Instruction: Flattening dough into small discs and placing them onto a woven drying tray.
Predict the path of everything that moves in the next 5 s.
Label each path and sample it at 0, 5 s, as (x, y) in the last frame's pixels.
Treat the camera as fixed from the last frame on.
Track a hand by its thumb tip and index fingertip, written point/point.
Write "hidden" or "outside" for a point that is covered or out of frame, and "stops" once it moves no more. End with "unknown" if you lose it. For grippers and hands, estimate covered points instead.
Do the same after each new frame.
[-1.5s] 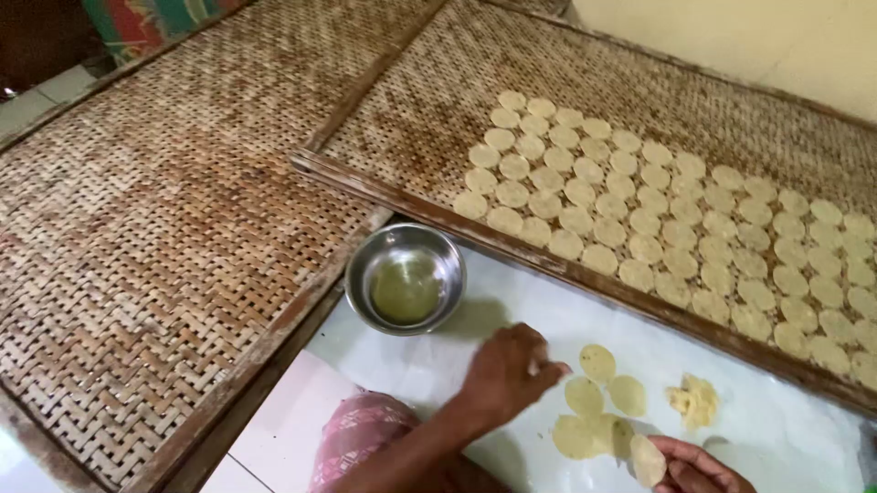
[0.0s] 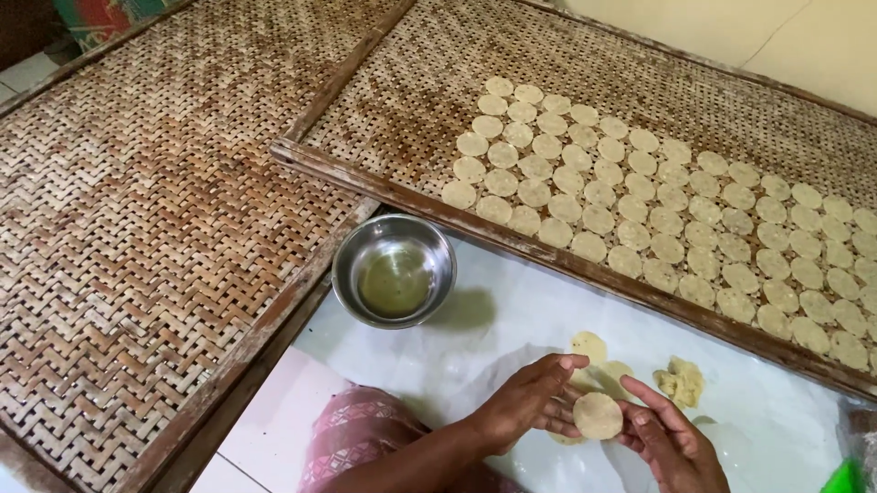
flat round dough disc: (598, 415) (443, 214)
right hand: (643, 420)/(624, 388) (464, 216)/(464, 205)

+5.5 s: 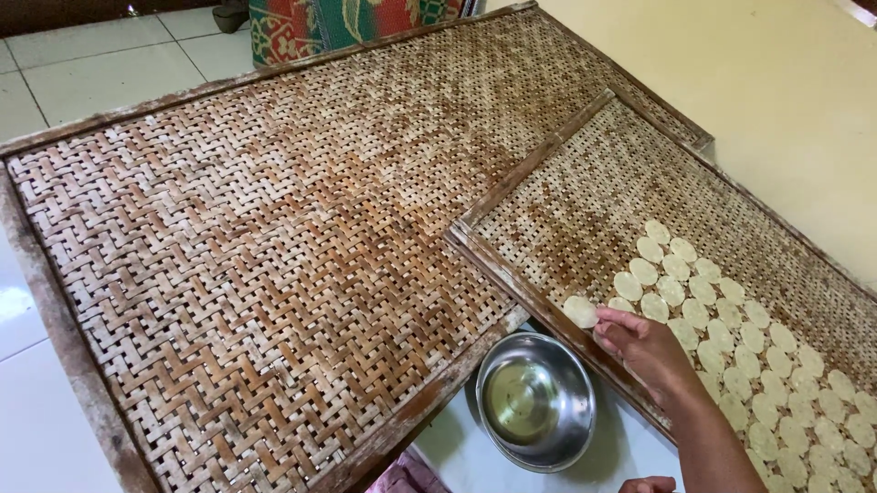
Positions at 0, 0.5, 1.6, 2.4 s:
right hand: (601, 331)/(599, 315) (674, 392)/(670, 376) outside outside

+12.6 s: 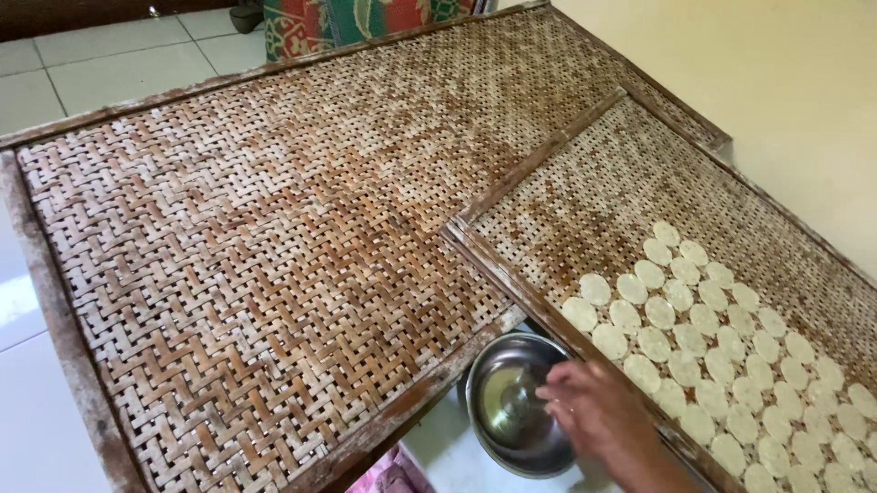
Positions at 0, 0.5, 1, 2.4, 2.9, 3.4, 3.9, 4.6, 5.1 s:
right hand: (555, 406)/(542, 397) (549, 411)/(537, 392) (643, 445)/(621, 444) (548, 429)/(552, 443) outside outside outside outside outside

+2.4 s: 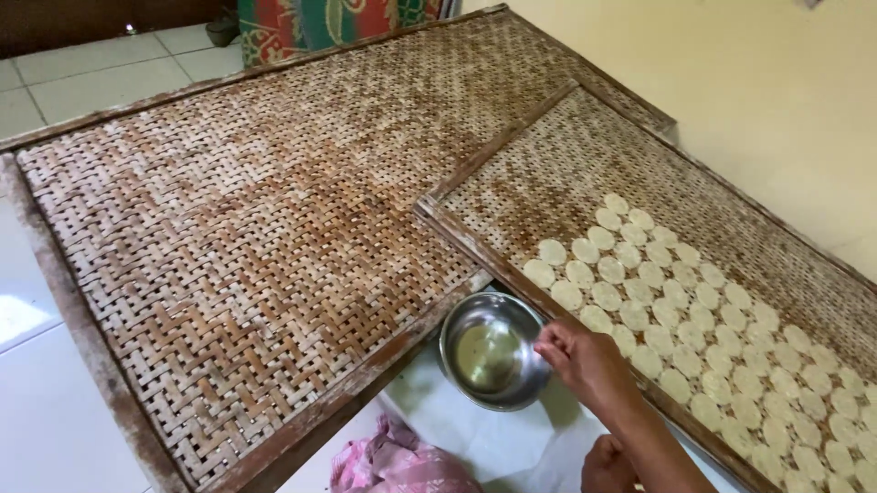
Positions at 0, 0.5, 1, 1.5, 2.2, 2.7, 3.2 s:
flat round dough disc: hidden (639, 469) (639, 469) (639, 469) (655, 476) (675, 472) (654, 442)
left hand: (633, 458)/(632, 458) (596, 420)/(603, 406) (606, 395)/(609, 384) (617, 400)/(620, 391) (619, 408)/(624, 397) (639, 439)/(642, 443) (641, 412)/(643, 400)
right hand: (542, 344)/(545, 357) (690, 424)/(682, 420) (685, 484)/(680, 476) (660, 473)/(652, 448) (684, 482)/(674, 464) (712, 490)/(697, 467) outside/(678, 483)

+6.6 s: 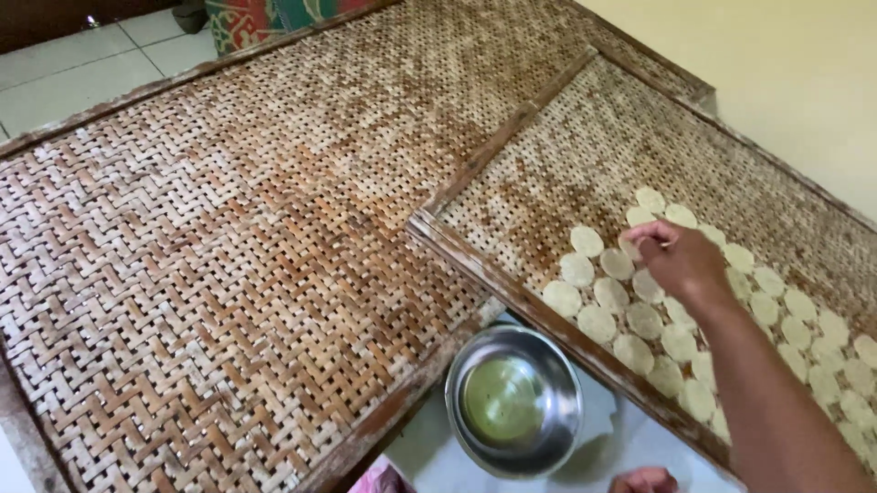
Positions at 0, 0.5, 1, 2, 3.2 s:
right hand: (651, 248)/(636, 245) outside outside outside outside

